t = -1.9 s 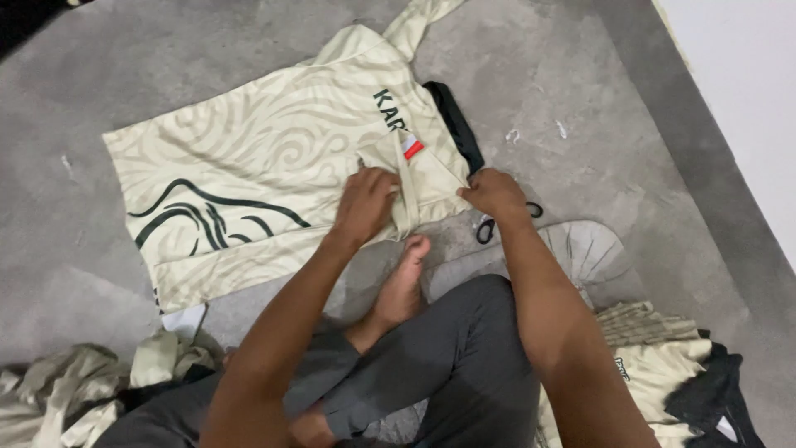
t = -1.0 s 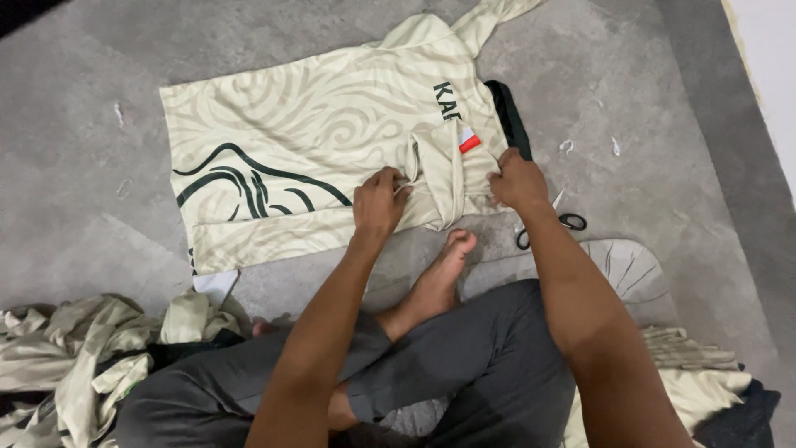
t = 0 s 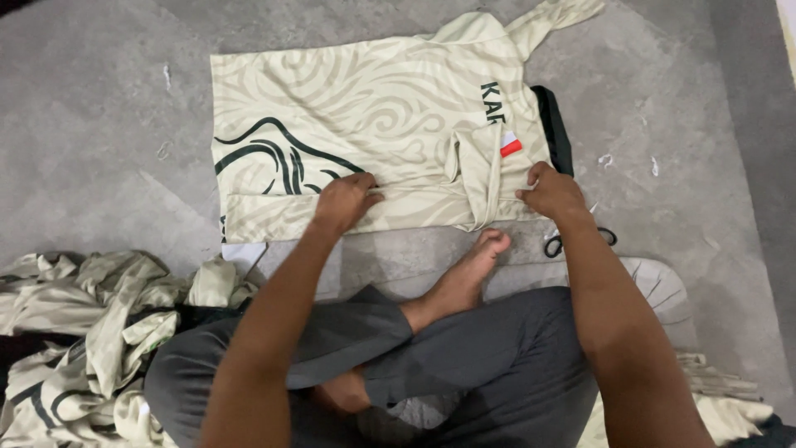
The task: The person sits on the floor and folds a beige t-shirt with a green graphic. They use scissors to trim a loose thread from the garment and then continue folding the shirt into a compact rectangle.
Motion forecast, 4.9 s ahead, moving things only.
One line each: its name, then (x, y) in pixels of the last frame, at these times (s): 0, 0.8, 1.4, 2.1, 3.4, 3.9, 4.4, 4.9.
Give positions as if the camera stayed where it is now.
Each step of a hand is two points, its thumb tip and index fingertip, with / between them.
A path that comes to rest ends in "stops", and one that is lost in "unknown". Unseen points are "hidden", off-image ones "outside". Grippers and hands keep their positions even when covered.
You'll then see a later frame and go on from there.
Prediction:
left hand: (380, 196)/(372, 186) (330, 197)/(320, 187) (484, 204)/(468, 184) (355, 236)/(346, 203) (272, 222)/(269, 211) (252, 214)/(255, 211) (256, 229)/(253, 225) (283, 225)/(264, 212)
right hand: (522, 193)/(532, 187) (517, 194)/(528, 189) (507, 189)/(501, 187) (504, 201)/(497, 195) (508, 203)/(512, 200) (499, 218)/(509, 217) (500, 215)/(510, 213) (535, 203)/(539, 197)

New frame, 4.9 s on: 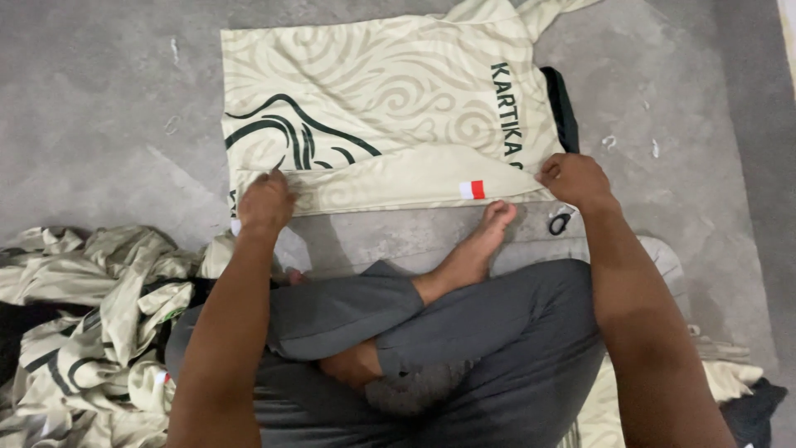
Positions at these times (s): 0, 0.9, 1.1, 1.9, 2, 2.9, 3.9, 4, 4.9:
beige shirt with green graphic and dark collar: (396, 118) (393, 116) (393, 115) (394, 115) (397, 112) (428, 116) (426, 118) (427, 119) (415, 144)
left hand: (295, 200)/(276, 187) (298, 185)/(295, 178) (294, 179)/(288, 170) (300, 196)/(280, 201) (267, 192)/(251, 192) (302, 200)/(291, 191) (313, 190)/(285, 160) (312, 190)/(284, 161) (304, 159)/(283, 127)
right hand: (542, 182)/(546, 176) (525, 178)/(527, 171) (528, 172)/(529, 164) (515, 185)/(518, 187) (519, 181)/(522, 182) (559, 163)/(569, 164) (474, 160)/(479, 132) (474, 158)/(478, 132) (496, 139)/(500, 113)

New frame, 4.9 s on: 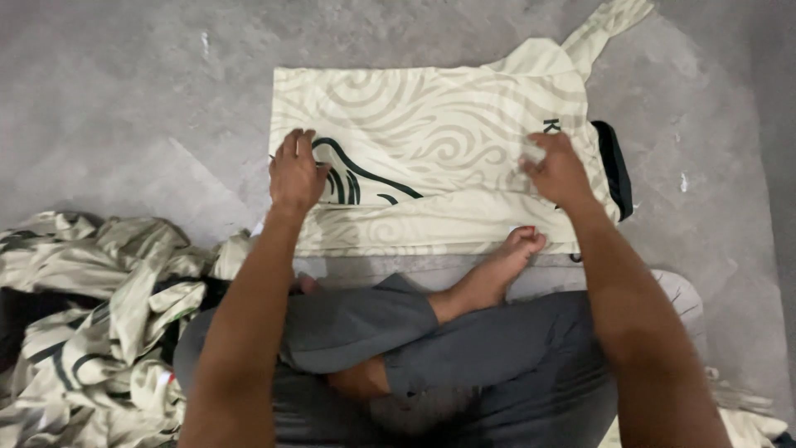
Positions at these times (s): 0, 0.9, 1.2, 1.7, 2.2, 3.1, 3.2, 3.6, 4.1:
beige shirt with green graphic and dark collar: (442, 162) (441, 158) (443, 158) (444, 166) (445, 179) (447, 182) (446, 184) (445, 188) (444, 191)
left hand: (327, 168)/(309, 134) (310, 80)/(303, 70) (300, 82)/(295, 76) (291, 121)/(296, 107) (294, 131)/(270, 126) (291, 135)/(287, 126) (280, 134)/(273, 124) (283, 133)/(260, 131) (295, 137)/(297, 131)
right hand: (525, 164)/(531, 137) (572, 48)/(570, 64) (580, 70)/(592, 76) (583, 91)/(587, 85) (561, 124)/(574, 114) (557, 141)/(555, 114) (576, 147)/(573, 125) (566, 146)/(570, 138) (564, 136)/(563, 133)

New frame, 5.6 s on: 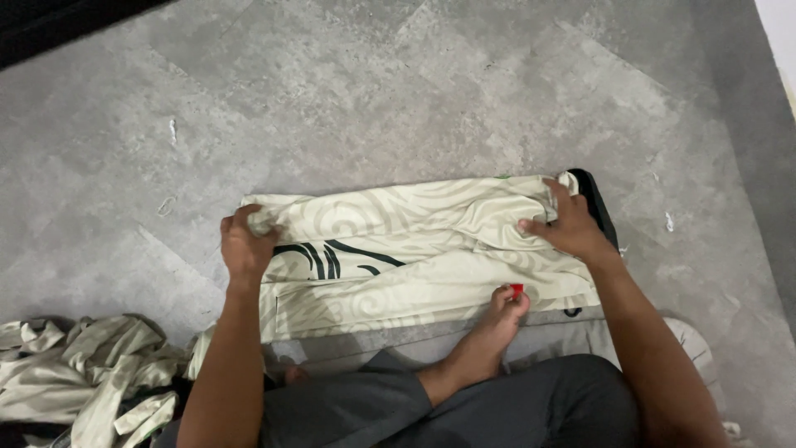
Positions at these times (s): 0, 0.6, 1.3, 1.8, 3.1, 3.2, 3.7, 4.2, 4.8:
beige shirt with green graphic and dark collar: (425, 256) (427, 249) (423, 246) (422, 250) (427, 244) (427, 246) (436, 243) (435, 242) (425, 245)
left hand: (277, 232)/(257, 211) (254, 215)/(256, 208) (253, 207)/(241, 192) (243, 205)/(243, 195) (284, 198)/(275, 191) (322, 218)/(314, 192) (294, 215)/(259, 195) (355, 239)/(333, 200) (406, 280)/(397, 228)
right hand: (517, 223)/(546, 181) (563, 183)/(563, 171) (547, 171)/(550, 150) (556, 175)/(555, 165) (509, 183)/(519, 149) (476, 211)/(476, 176) (470, 224)/(474, 188) (470, 226)/(475, 187) (511, 220)/(509, 188)

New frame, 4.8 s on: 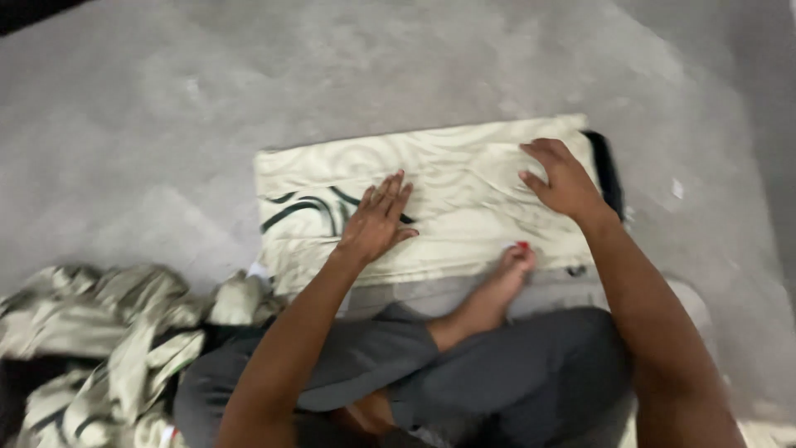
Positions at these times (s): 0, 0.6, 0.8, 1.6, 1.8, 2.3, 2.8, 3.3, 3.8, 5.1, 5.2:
beige shirt with green graphic and dark collar: (435, 205) (426, 200) (426, 200) (426, 200) (426, 200) (426, 200) (447, 192) (450, 195) stops
black-handled scissors: (576, 270) (617, 261) (615, 265) (643, 238) (641, 235) (500, 198) (319, 209) (302, 210) (311, 213) (286, 219) (287, 218)
left hand: (417, 235)/(410, 184) (604, 275)/(593, 263) (591, 285)/(587, 263) (593, 279)/(599, 266) (609, 258)/(618, 245) (429, 203)/(433, 193) (269, 194)/(263, 187) (265, 190)/(265, 179) (262, 184)/(263, 185) stops
right hand: (522, 177)/(522, 146) (619, 267)/(638, 259) (612, 273)/(641, 256) (642, 260)/(658, 257) (647, 249)/(655, 238) (507, 221)/(501, 199) (318, 234)/(323, 211) (296, 226)/(300, 209) (309, 231)/(306, 216) (276, 220)/(280, 224) (279, 219)/(282, 223)

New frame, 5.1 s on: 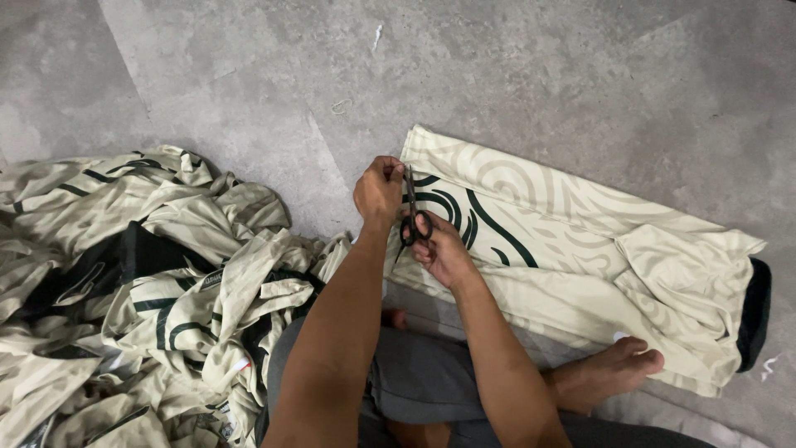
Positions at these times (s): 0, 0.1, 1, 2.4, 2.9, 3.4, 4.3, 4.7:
right hand: (414, 214)/(410, 217) (415, 214)/(412, 217) (416, 212)/(413, 214) (431, 212)/(417, 214) stops

